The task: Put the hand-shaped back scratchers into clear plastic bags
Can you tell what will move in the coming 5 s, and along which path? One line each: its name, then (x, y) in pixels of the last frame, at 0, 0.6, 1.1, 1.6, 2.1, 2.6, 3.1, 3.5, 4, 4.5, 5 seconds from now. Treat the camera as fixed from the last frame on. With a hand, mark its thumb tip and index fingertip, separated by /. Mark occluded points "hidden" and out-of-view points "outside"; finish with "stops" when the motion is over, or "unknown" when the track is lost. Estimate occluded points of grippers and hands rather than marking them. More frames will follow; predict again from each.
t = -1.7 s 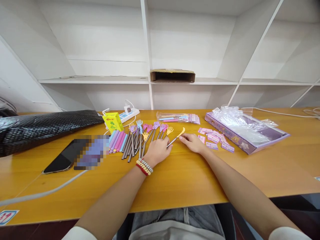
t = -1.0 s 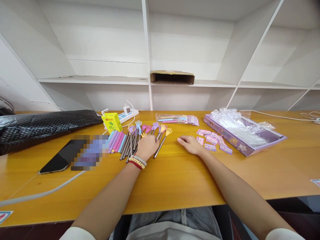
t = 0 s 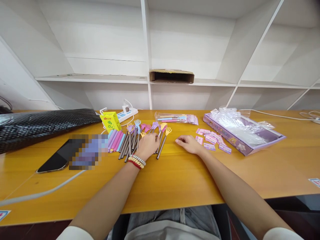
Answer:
yellow hand-shaped back scratcher: (158, 136) (159, 142) (159, 144) stops
purple hand-shaped back scratcher: (159, 135) (159, 135) (158, 135) (158, 132) (177, 135) (179, 137) (180, 144) (179, 146) stops
left hand: (159, 137)/(158, 138) (161, 139)/(159, 141) (157, 141)/(153, 143) (156, 137)/(154, 139) (168, 143)/(168, 141) (170, 145)/(172, 143) (172, 149)/(172, 150) (149, 130)/(148, 131) (121, 132)/(114, 131) (122, 132)/(113, 133) (121, 133)/(114, 134)
right hand: (177, 141)/(176, 143) (177, 142)/(176, 144) (177, 142)/(176, 143) (177, 143)/(176, 144) (182, 135)/(180, 143) (181, 133)/(177, 139) (183, 131)/(182, 138) (180, 133)/(181, 141) (179, 134)/(180, 142) stops

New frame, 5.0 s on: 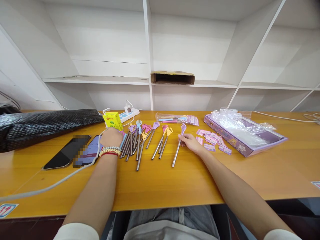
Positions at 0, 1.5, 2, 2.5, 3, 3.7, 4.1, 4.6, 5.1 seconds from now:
purple hand-shaped back scratcher: (178, 146) (178, 146) (178, 147) (178, 147) (178, 147) (186, 137) (185, 136) stops
left hand: (122, 132)/(116, 133) (123, 132)/(115, 134) (122, 131)/(116, 134) (121, 128)/(116, 131) (158, 132)/(156, 131) (172, 146)/(171, 146) (173, 145)/(171, 146) (169, 143)/(168, 141) (167, 143)/(168, 139)
right hand: (178, 136)/(180, 142) (178, 136)/(179, 143) (178, 136)/(179, 143) (178, 136)/(179, 143) (178, 137)/(179, 143) (190, 128)/(189, 132) stops

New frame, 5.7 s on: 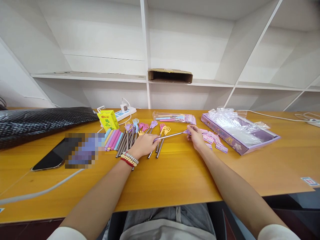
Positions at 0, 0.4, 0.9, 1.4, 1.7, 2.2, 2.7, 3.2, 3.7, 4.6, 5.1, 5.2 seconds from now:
purple handle grip: (154, 140) (152, 140) hidden hidden hidden (152, 140) (153, 141) (154, 142) (156, 141) (156, 141) (160, 143) (161, 143)
left hand: (160, 140)/(158, 140) (157, 141)/(155, 138) (155, 138)/(153, 141) (156, 137)/(153, 138) (158, 139)/(153, 142) (158, 141)/(150, 143) (159, 141)/(151, 145) (160, 140)/(152, 145) (162, 142)/(155, 144) (157, 142)/(155, 143) (164, 143)/(161, 145) (165, 145)/(162, 146)
right hand: (188, 126)/(188, 127) (183, 132)/(185, 131) (184, 132)/(186, 130) (183, 132)/(185, 132) (183, 133)/(186, 133) (183, 135)/(184, 136) (183, 136)/(184, 136) (181, 138)/(183, 138) (182, 135)/(184, 136) (185, 132)/(187, 135) stops

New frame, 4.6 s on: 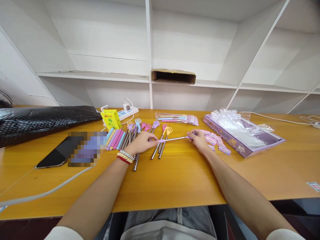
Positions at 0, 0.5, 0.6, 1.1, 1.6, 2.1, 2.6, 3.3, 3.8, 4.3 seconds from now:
purple hand-shaped back scratcher: (178, 138) (179, 139) (179, 140) (175, 139) (174, 145) (176, 145) (175, 146) (176, 145) (189, 139) (187, 139)
purple handle grip: (159, 141) (163, 143) (164, 144) (159, 142) (158, 145) (162, 146) (163, 146) (164, 146) (178, 149) (181, 151)
left hand: (160, 142)/(158, 144) (166, 144)/(163, 146) (168, 145)/(165, 146) (161, 142)/(160, 143) (162, 146)/(160, 147) (166, 148)/(165, 148) (167, 148)/(165, 149) (166, 148)/(160, 149) (180, 151)/(176, 154) (184, 154)/(181, 157)
right hand: (188, 133)/(190, 135) (187, 132)/(191, 136) (187, 132)/(190, 136) (186, 133)/(185, 136) (180, 145)/(180, 144) (180, 145)/(182, 146) (179, 145)/(181, 146) (183, 134)/(180, 141) (204, 122)/(196, 122) (191, 116)/(191, 131)

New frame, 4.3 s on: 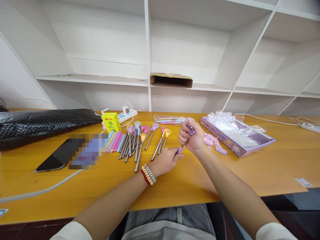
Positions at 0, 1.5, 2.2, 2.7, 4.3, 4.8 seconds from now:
purple hand-shaped back scratcher: (185, 140) (172, 138) (173, 141) (173, 143) (193, 127) (188, 126)
purple handle grip: (179, 151) (162, 139) (164, 144) (163, 145) (122, 126) (114, 122)
left hand: (183, 155)/(180, 158) (162, 141)/(162, 140) (166, 145)/(164, 145) (166, 147)/(165, 146) (140, 129)/(145, 126) (134, 127)/(138, 123)
right hand: (188, 118)/(189, 132) (185, 136)/(185, 139) (183, 141)/(181, 138) (183, 141)/(181, 142) (261, 128)/(255, 133) (265, 130)/(257, 134)

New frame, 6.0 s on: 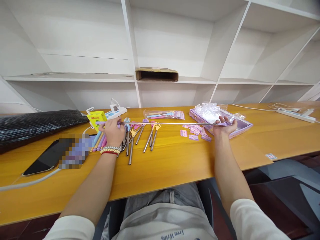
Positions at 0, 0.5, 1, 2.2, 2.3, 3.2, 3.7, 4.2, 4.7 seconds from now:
purple hand-shaped back scratcher: (170, 123) (169, 123) (172, 127) (163, 139) (163, 138) (176, 127) (177, 124) (177, 125) (172, 124)
purple handle grip: (102, 123) (101, 125) (103, 129) hidden hidden hidden (113, 127) (106, 126) hidden
left hand: (122, 123)/(122, 121) (121, 125)/(122, 124) (130, 125)/(125, 130) (159, 143)/(157, 145) (158, 142)/(156, 145) (151, 134)/(150, 135) (134, 127)/(138, 126) (129, 126)/(131, 126) (127, 124)/(125, 130)
right hand: (236, 120)/(225, 118) (232, 118)/(228, 114) (237, 122)/(231, 123) (174, 130)/(164, 135) (173, 129)/(165, 135) (208, 115)/(204, 122) (239, 117)/(232, 121) (245, 122)/(239, 123) (235, 120)/(229, 112)

